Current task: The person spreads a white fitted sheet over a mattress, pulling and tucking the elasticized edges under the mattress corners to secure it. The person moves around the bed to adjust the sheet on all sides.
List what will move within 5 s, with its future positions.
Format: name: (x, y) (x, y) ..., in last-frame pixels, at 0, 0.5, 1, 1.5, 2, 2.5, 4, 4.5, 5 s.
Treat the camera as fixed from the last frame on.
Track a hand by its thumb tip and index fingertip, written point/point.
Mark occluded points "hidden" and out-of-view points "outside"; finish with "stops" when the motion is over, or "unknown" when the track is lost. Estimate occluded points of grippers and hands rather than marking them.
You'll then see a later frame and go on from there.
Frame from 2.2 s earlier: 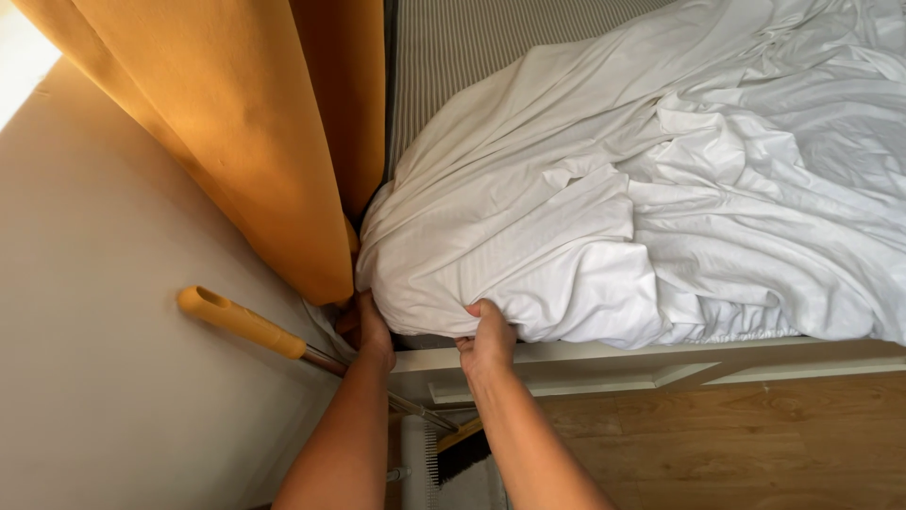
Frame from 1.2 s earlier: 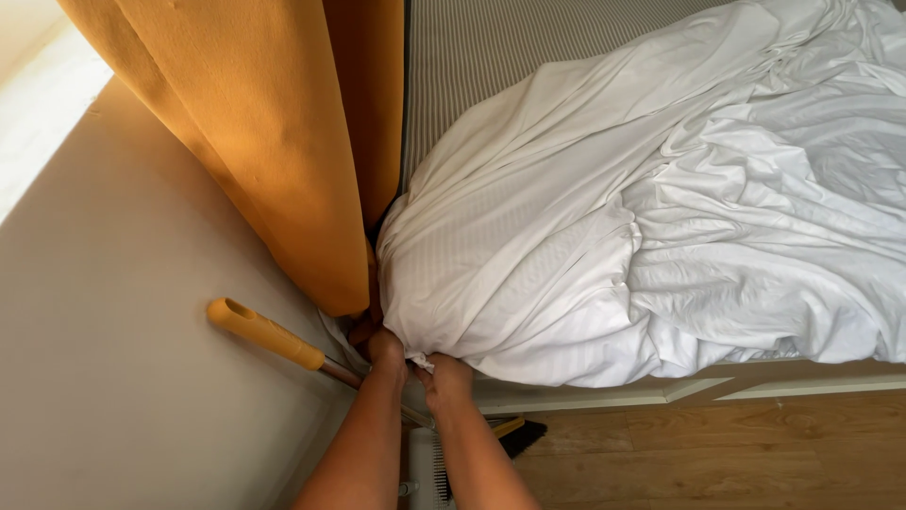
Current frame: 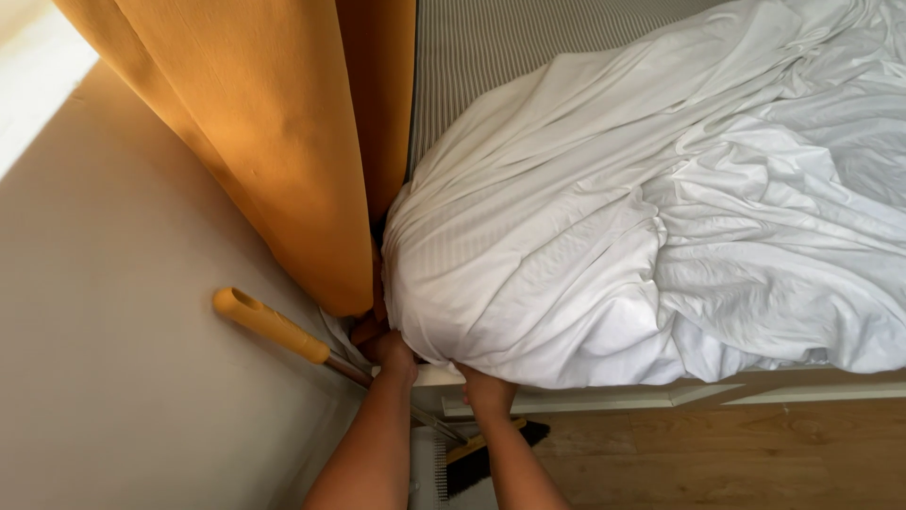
white fitted sheet: (677, 205) (650, 206) (652, 212) (660, 203) (680, 205) (686, 202) (783, 173) stops
left hand: (405, 326)/(402, 325) (399, 321)/(399, 319) (392, 338)/(396, 329) (404, 329)/(396, 321) (410, 314)/(406, 314) (411, 315)/(421, 322) outside outside outside
right hand: (462, 347)/(460, 348) (430, 384)/(433, 353) (460, 380)/(457, 372) (474, 357)/(471, 345) (467, 355)/(464, 347) (492, 349)/(484, 345) outside outside outside

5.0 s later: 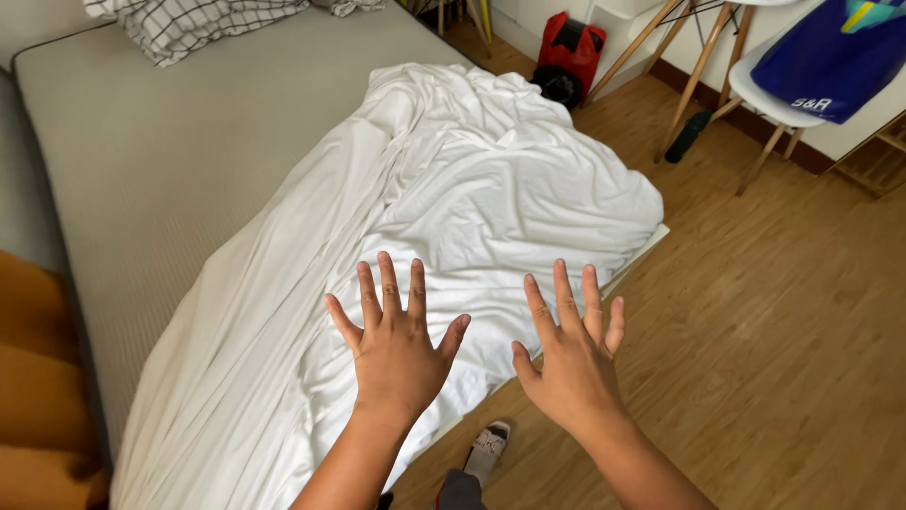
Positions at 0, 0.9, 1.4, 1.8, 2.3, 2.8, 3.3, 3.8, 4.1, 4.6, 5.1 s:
left hand: (465, 316)/(411, 259) (618, 121)/(581, 70) (722, 73)/(688, 31) (732, 24)/outside (736, 24)/(705, 2) (753, 59)/(737, 45) (793, 76)/(814, 67) (761, 129)/(780, 119) (757, 153)/(776, 137) (707, 204)/(722, 198) (680, 233)/(693, 234)
right hand: (516, 348)/(527, 281) (641, 149)/(663, 93) (757, 102)/(766, 50) (777, 59)/(772, 12) (776, 42)/(760, 3) (764, 59)/(745, 27) (757, 70)/(753, 45) (761, 107)/(757, 90) (760, 131)/(758, 115) (719, 179)/(714, 166) (678, 211)/(668, 200)

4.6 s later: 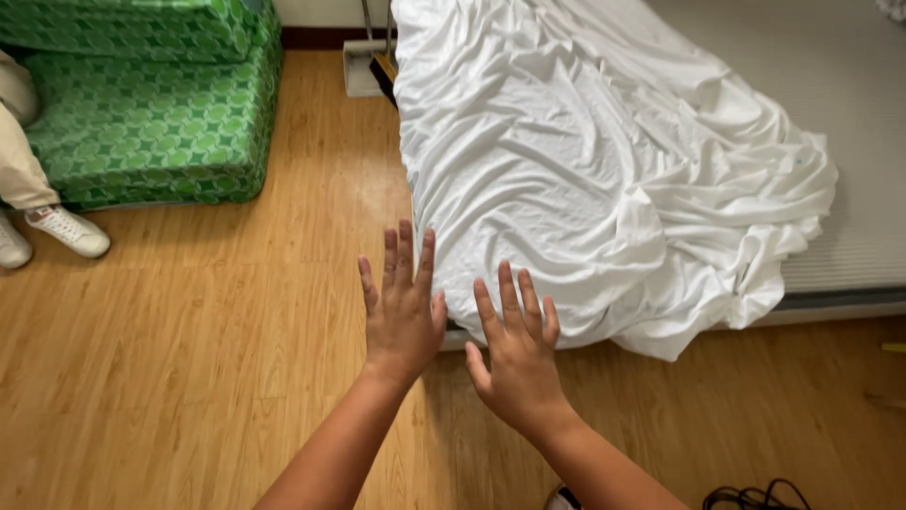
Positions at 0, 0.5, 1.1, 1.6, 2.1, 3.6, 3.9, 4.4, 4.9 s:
white fitted sheet: (587, 163) (587, 163) (587, 163) (560, 209) (557, 213) (564, 209) stops
left hand: (443, 295)/(425, 231) (438, 297)/(418, 242) (441, 275)/(424, 241) (431, 275)/(425, 262) (437, 309)/(438, 283) (439, 306)/(441, 299) (436, 297)/(433, 280) (469, 334)/(468, 328) (436, 299)/(435, 290)
right hand: (467, 349)/(478, 282) (470, 339)/(482, 283) (450, 325)/(464, 279) (463, 316)/(461, 308) (470, 332)/(467, 331) (472, 315)/(466, 310) (477, 318)/(462, 298) (440, 317)/(444, 292) (463, 310)/(461, 311)

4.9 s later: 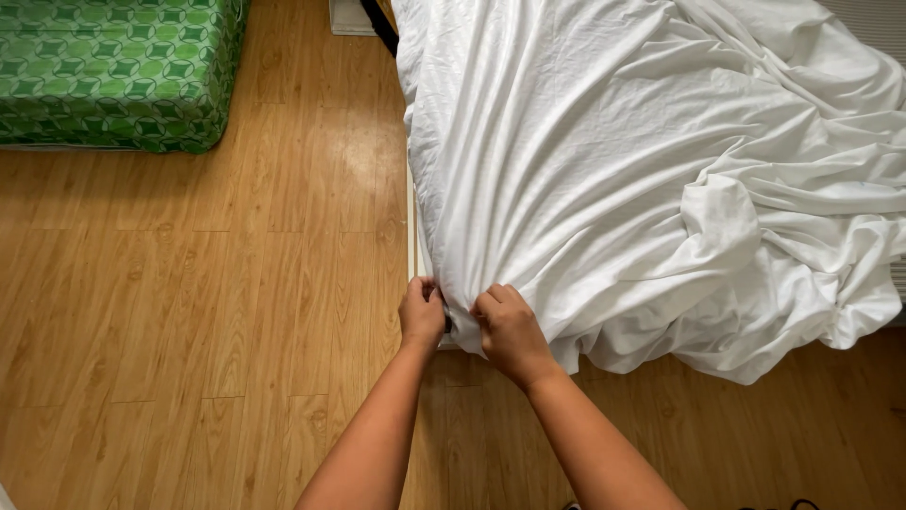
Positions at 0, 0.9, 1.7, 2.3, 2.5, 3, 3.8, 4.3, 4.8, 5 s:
left hand: (435, 289)/(434, 277) (461, 315)/(452, 308) (433, 296)/(424, 289) (453, 334)/(454, 319) (440, 315)/(439, 303) (445, 315)/(433, 304) (446, 316)/(435, 306) (454, 327)/(444, 308) (464, 335)/(458, 342) (465, 334)/(457, 338)
right hand: (480, 313)/(478, 314) (490, 318)/(506, 318) (529, 341)/(547, 336) (525, 296)/(534, 303) (523, 299)/(532, 304) (522, 306)/(527, 301) (518, 304)/(534, 293) (486, 349)/(482, 329) (487, 339)/(486, 337) (490, 350)/(486, 345)

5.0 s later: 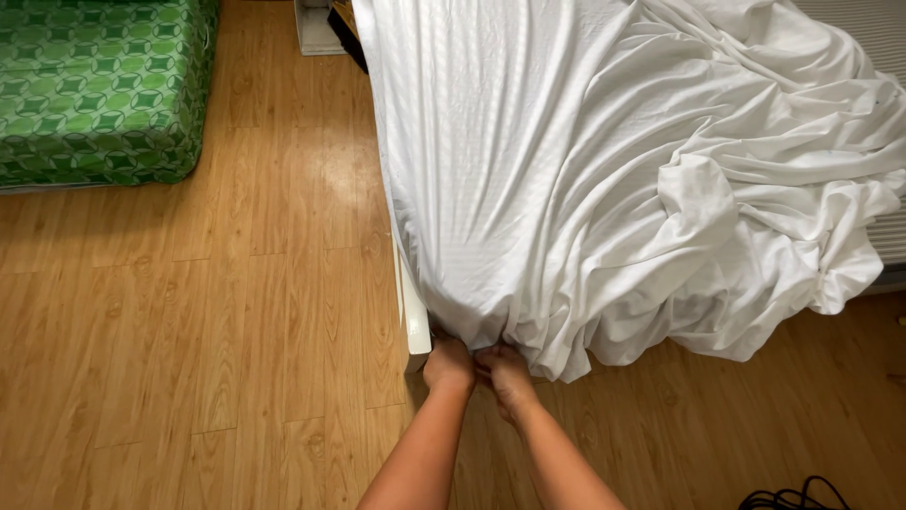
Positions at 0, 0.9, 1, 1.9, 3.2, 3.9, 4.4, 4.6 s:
left hand: (456, 342)/(448, 347) (467, 347)/(434, 312) (468, 346)/(432, 313) (469, 336)/(465, 323) (468, 338)/(452, 305) (452, 321)/(452, 309) (462, 337)/(461, 331) (473, 315)/(462, 290)
right hand: (481, 356)/(477, 351) (504, 326)/(493, 318) (515, 317)/(491, 308) (504, 329)/(494, 314) (504, 331)/(497, 315) (503, 329)/(495, 317) (522, 321)/(499, 305) (525, 326)/(511, 320)

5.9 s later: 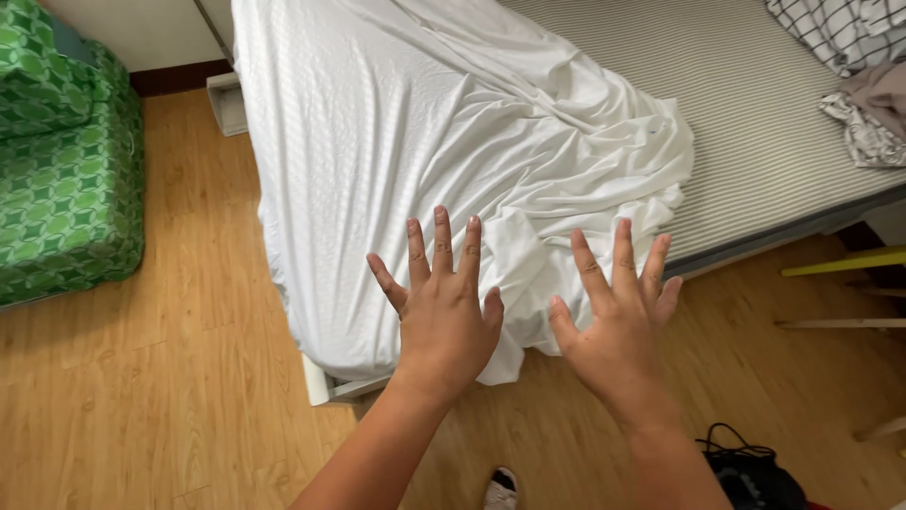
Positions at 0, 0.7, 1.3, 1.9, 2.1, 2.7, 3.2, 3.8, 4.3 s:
left hand: (491, 294)/(471, 221) (629, 214)/(596, 134) (644, 104)/(623, 28) (776, 53)/outside (796, 49)/outside (769, 34)/outside (793, 70)/(776, 21) (768, 129)/(766, 85) (699, 198)/(661, 169)
right hand: (549, 305)/(571, 234) (738, 231)/(755, 153) (719, 160)/(734, 88) (839, 93)/(843, 24) (840, 78)/(839, 12) (800, 54)/outside (819, 58)/(805, 12) (806, 101)/(793, 48) (739, 159)/(728, 108)

